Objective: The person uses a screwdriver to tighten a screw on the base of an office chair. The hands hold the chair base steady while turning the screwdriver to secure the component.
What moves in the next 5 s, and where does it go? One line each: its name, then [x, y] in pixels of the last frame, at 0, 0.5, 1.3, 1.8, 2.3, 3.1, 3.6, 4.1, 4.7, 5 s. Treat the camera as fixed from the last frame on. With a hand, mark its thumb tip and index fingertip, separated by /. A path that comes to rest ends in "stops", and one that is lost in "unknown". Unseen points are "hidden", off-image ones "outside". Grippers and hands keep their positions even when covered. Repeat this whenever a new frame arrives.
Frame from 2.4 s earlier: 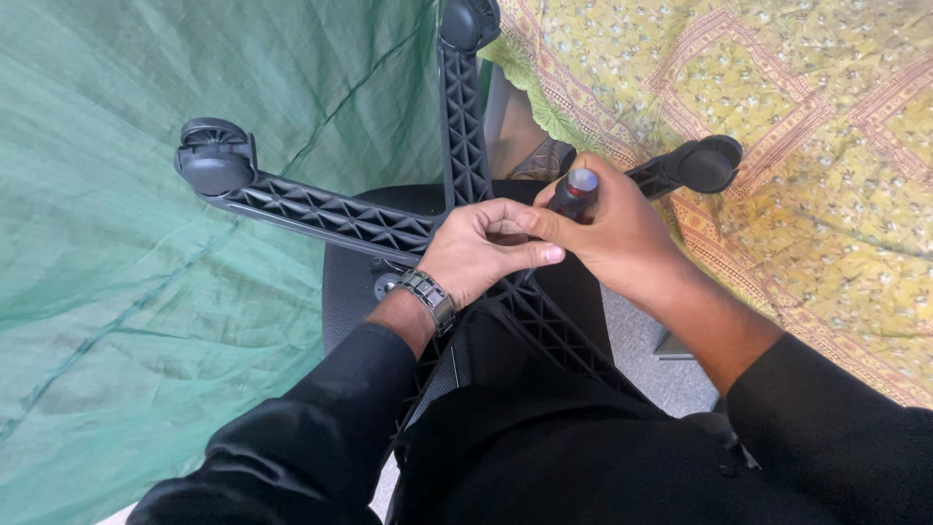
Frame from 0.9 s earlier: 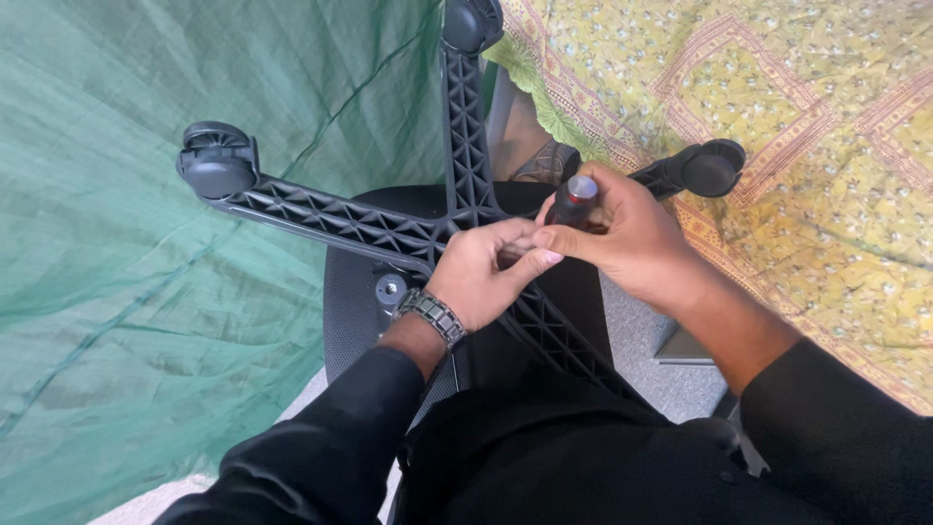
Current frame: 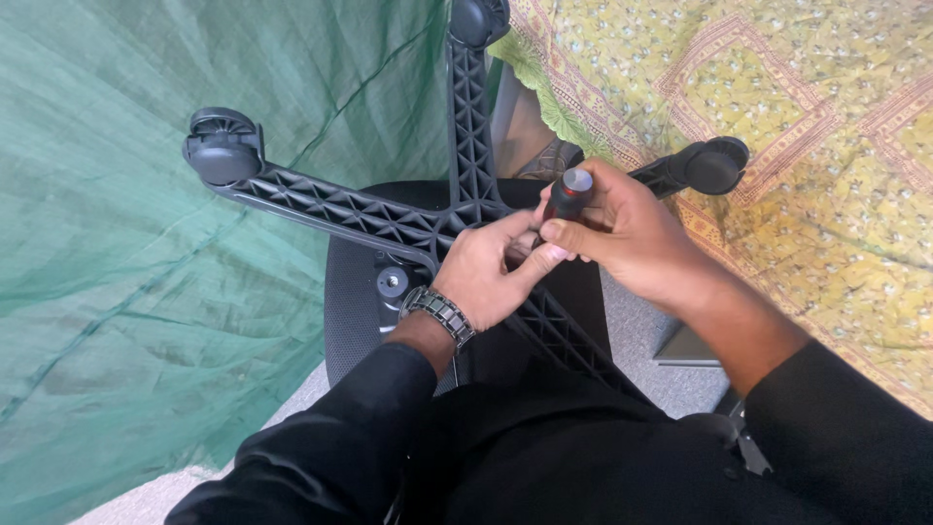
black and red screwdriver: [564, 203] [551, 202] [564, 206] [558, 205] [551, 212] [560, 222] [568, 210] [567, 216] [561, 212] [549, 208]
left hand: [557, 253]/[548, 238] [552, 237]/[546, 219] [558, 255]/[556, 219] [557, 259]/[552, 240] [555, 266]/[546, 254] [561, 263]/[554, 250] [557, 261]/[550, 237] [565, 267]/[543, 233] [555, 260]/[546, 239] [558, 254]/[548, 241]
right hand: [546, 225]/[549, 201] [546, 224]/[531, 193] [551, 238]/[538, 206] [552, 234]/[539, 200] [550, 236]/[531, 202] [550, 264]/[526, 224] [554, 240]/[535, 219] [547, 249]/[533, 231] [530, 242]/[556, 218] [547, 237]/[534, 210]

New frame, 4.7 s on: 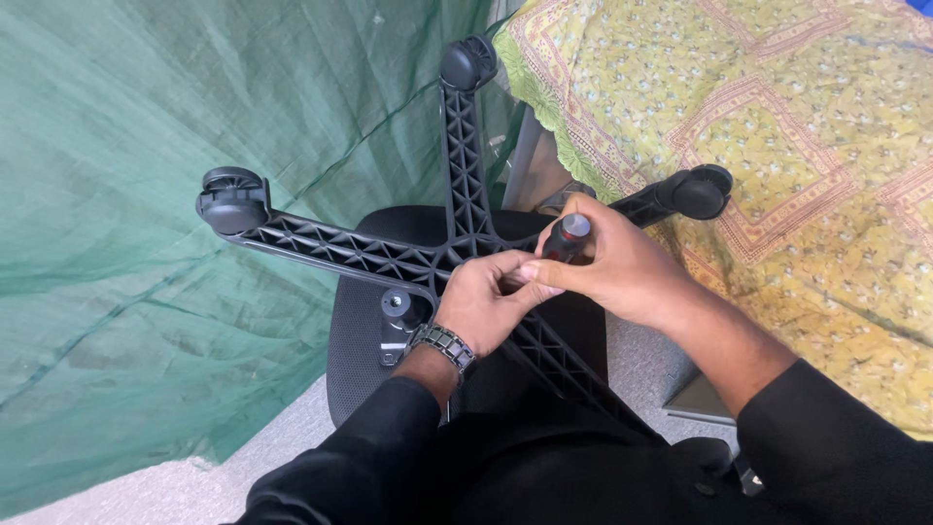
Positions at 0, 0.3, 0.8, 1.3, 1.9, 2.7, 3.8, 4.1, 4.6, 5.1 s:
right hand: [533, 271]/[560, 250] [549, 267]/[539, 240] [535, 267]/[558, 237] [535, 273]/[547, 249] [555, 275]/[541, 246] [554, 275]/[541, 247] [540, 262]/[561, 241] [547, 274]/[542, 247] [533, 273]/[555, 252] [540, 279]/[536, 247]

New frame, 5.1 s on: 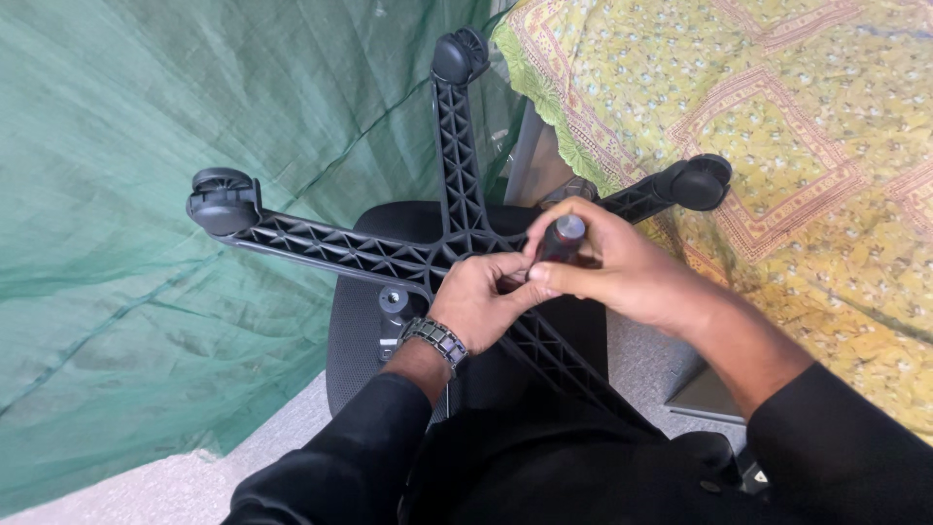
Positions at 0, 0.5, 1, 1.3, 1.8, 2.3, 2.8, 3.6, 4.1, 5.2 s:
left hand: [551, 291]/[548, 275] [548, 283]/[544, 265] [550, 284]/[543, 265] [547, 280]/[546, 268] [555, 290]/[549, 266] [549, 282]/[546, 261] [548, 281]/[546, 260] [549, 280]/[547, 268] [548, 273]/[544, 261] [551, 280]/[542, 254]

